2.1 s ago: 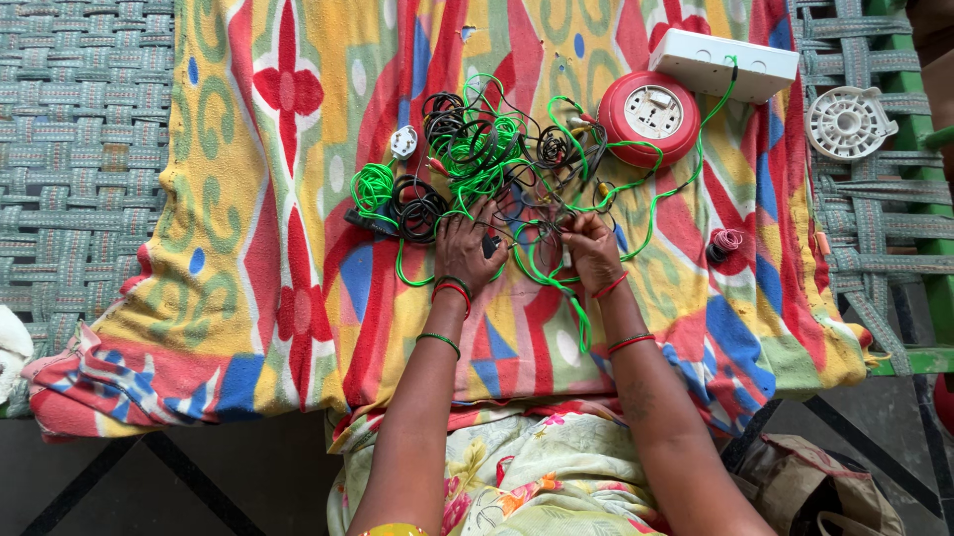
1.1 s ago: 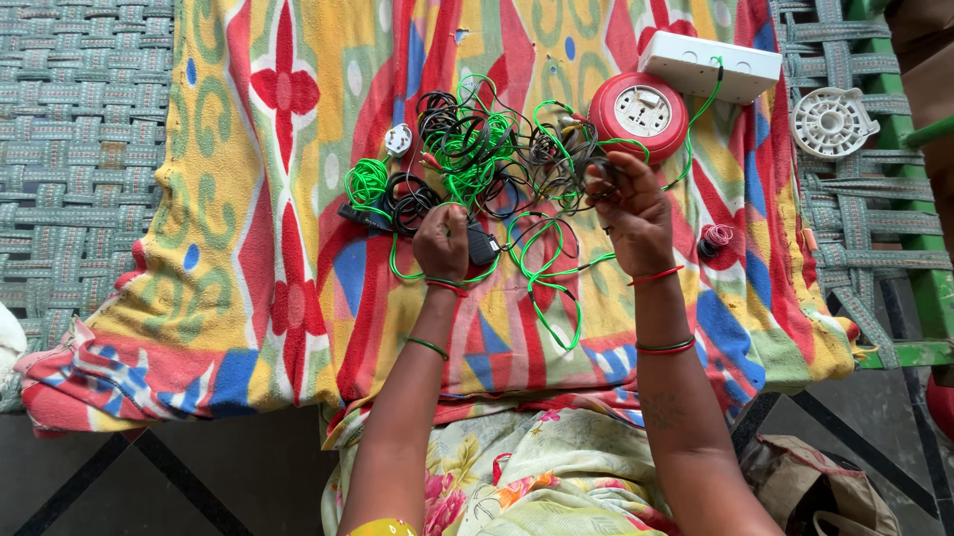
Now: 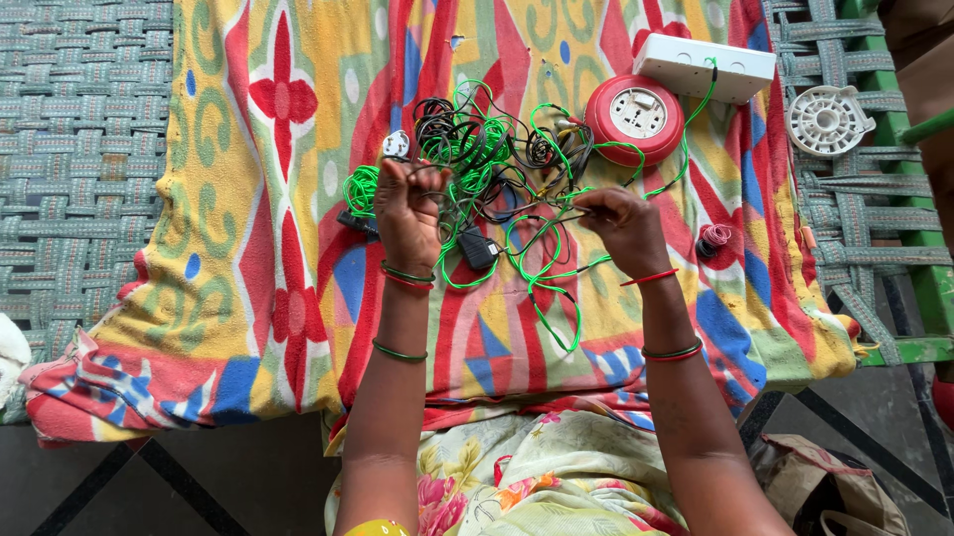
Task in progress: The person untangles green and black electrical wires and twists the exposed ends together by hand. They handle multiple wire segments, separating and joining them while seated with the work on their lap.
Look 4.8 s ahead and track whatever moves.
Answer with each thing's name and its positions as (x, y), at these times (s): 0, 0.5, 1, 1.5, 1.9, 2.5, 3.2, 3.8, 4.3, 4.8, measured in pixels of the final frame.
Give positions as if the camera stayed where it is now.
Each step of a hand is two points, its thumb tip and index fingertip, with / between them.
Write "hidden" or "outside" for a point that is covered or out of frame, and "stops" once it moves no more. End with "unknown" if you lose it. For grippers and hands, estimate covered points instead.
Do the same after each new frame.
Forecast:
thin black wire: (499, 194) (487, 190) (519, 257) (536, 268) (511, 211) (519, 219) (527, 233) (519, 249) (524, 236) (529, 236)
left hand: (385, 163)/(411, 175) (422, 173)/(393, 169) (522, 204)/(517, 220) (523, 296)/(525, 261) (496, 197)/(490, 187) (531, 220)/(522, 204) (496, 195)/(495, 181) (525, 217)/(533, 232) (523, 216)/(525, 207) (529, 231)/(531, 220)
right hand: (581, 221)/(577, 202) (562, 203)/(557, 196) (552, 204)/(542, 194) (609, 185)/(605, 172) (561, 277)/(549, 205) (541, 214)/(536, 206) (554, 212)/(545, 207) (541, 218)/(528, 203) (551, 211)/(544, 199) (559, 205)/(551, 201)

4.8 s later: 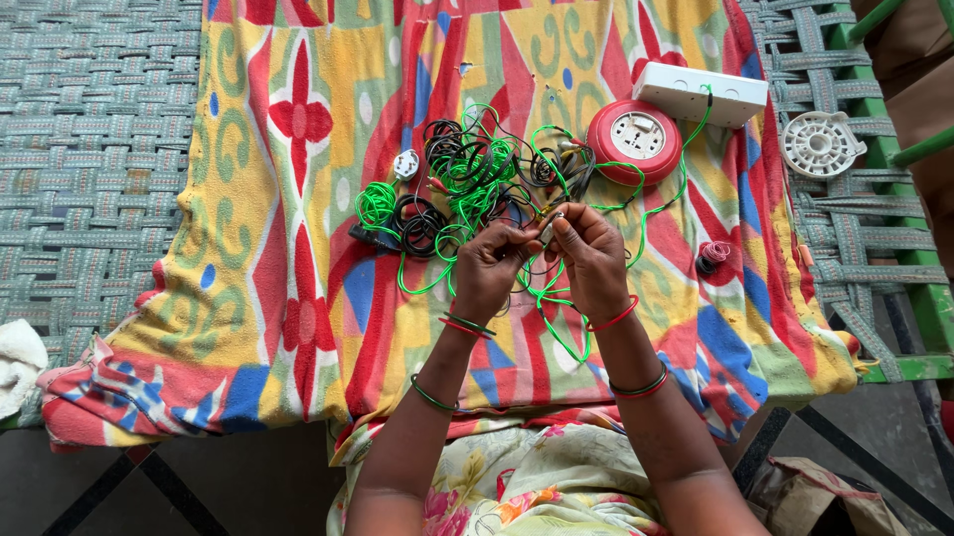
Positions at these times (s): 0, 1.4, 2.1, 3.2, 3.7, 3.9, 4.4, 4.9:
thin black wire: (534, 250) (519, 240) (528, 251) (536, 238) (538, 237) (537, 232) (539, 232) (548, 231)
left hand: (533, 246)/(535, 235) (493, 212)/(507, 212) (524, 240)/(532, 250) (538, 242)/(532, 223) (531, 241)/(532, 228) (528, 230)/(530, 220) (532, 234)/(541, 197) (541, 230)/(542, 217)
right hand: (562, 221)/(555, 217) (541, 238)/(534, 224) (541, 243)/(534, 230) (549, 229)/(556, 223) (556, 227)/(550, 220) (549, 231)/(544, 220) (552, 236)/(546, 223) (561, 230)/(556, 222)

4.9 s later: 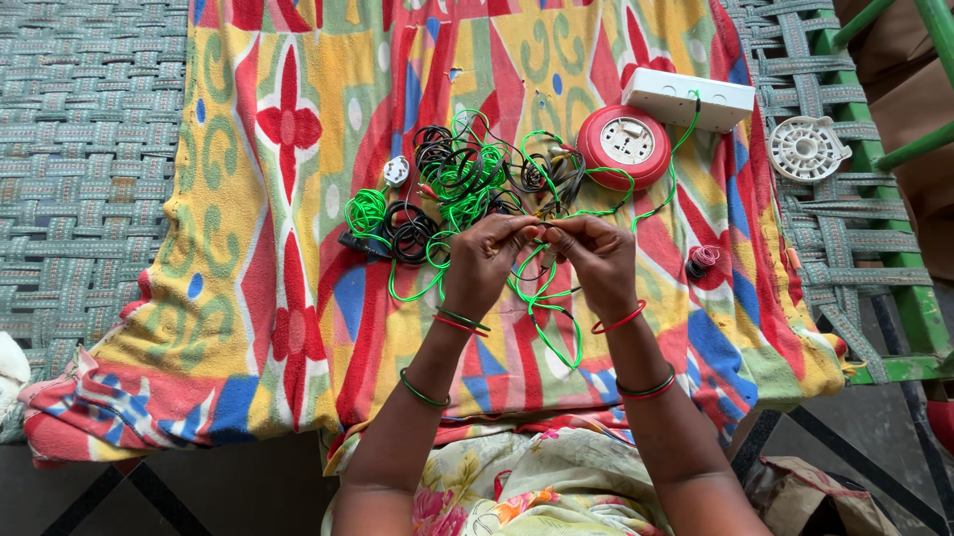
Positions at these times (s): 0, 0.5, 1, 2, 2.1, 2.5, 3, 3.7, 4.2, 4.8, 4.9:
thin black wire: (540, 232) (523, 237) (510, 240) (517, 242) (524, 245) (509, 238) (479, 220) (493, 223) (479, 229) (511, 236) (513, 234)
left hand: (533, 232)/(534, 218) (526, 227)/(521, 225) (499, 232)/(505, 238) (510, 234)/(517, 239) (512, 243)/(520, 249) (463, 222)/(475, 228) (382, 176)/(401, 191) (481, 221)/(486, 227) (463, 205)/(470, 209) (501, 237)/(505, 239) (500, 239)/(505, 240)
right hand: (553, 231)/(547, 223) (530, 243)/(536, 237) (526, 238)/(517, 214) (528, 232)/(528, 221) (529, 230)/(531, 221) (558, 221)/(554, 222) (545, 253)/(548, 239) (503, 232)/(500, 216) (497, 258)/(482, 234) (521, 223)/(521, 212) (525, 219)/(522, 209)

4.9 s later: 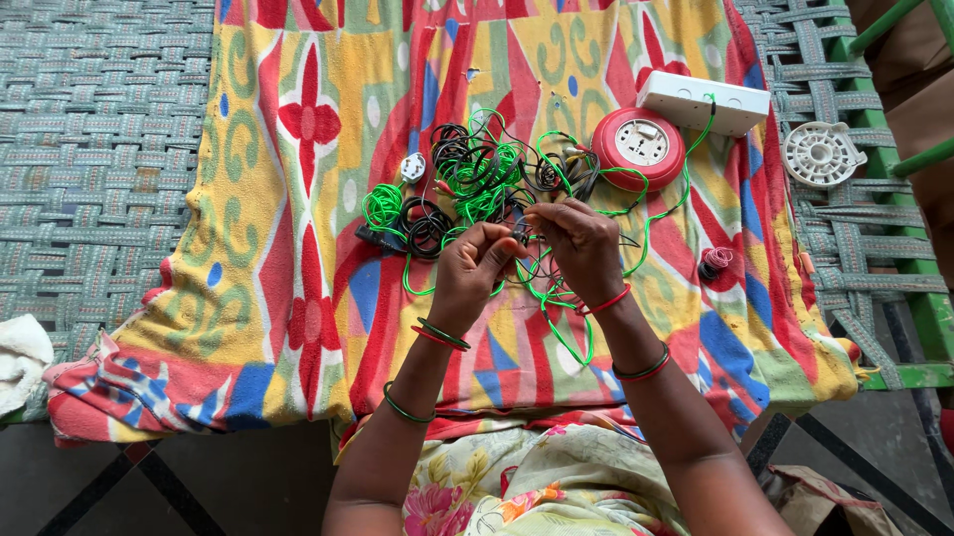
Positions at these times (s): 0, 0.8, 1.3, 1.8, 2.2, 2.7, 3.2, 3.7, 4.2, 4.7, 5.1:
thin black wire: (522, 234) (517, 230) (513, 226) (514, 227) (532, 237) (504, 215) (524, 235) (492, 212) (531, 242) (505, 223) (529, 254)
left hand: (509, 238)/(514, 239) (512, 236)/(512, 232) (503, 226)/(509, 226) (508, 227)/(501, 222) (523, 250)/(522, 244) (503, 221)/(501, 210) (517, 247)/(516, 243) (497, 217)/(492, 207) (511, 246)/(521, 248) (506, 232)/(502, 220) (522, 266)/(526, 255)
right hand: (535, 219)/(531, 209) (529, 235)/(528, 225) (530, 229)/(525, 220) (522, 242)/(521, 233) (541, 208)/(541, 204) (512, 263)/(512, 253) (535, 219)/(535, 213) (504, 268)/(505, 257) (554, 200)/(555, 193) (525, 265)/(528, 254) (548, 220)/(556, 217)

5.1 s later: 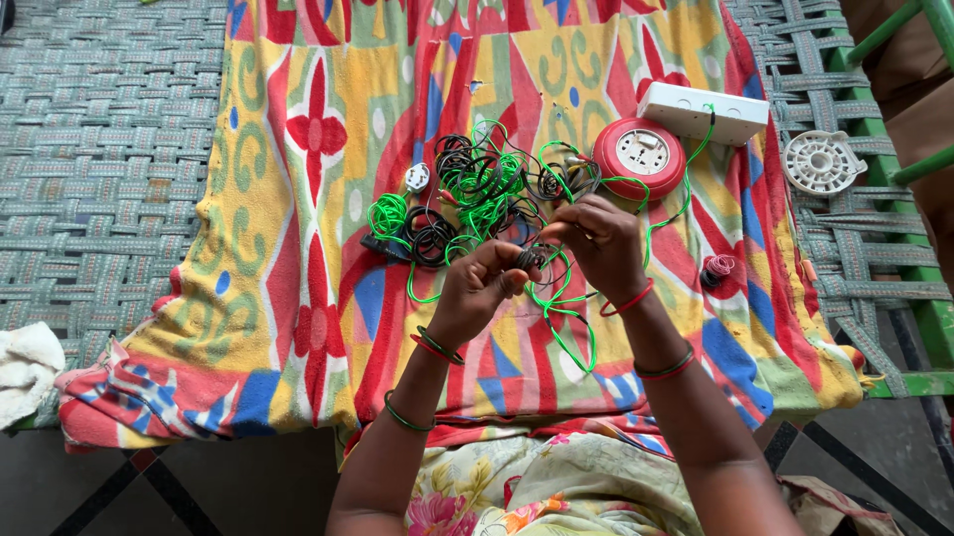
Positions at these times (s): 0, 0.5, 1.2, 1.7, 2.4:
thin black wire: (531, 259) (492, 222) (518, 239) (514, 226) (522, 237)
left hand: (523, 271)/(528, 260) (497, 230)/(498, 216) (511, 246)/(510, 231) (500, 234)/(515, 230) (513, 243)/(512, 236)
right hand: (549, 225)/(557, 222) (507, 279)/(498, 259) (534, 253)/(536, 247) (530, 235)/(531, 236) (530, 243)/(536, 233)

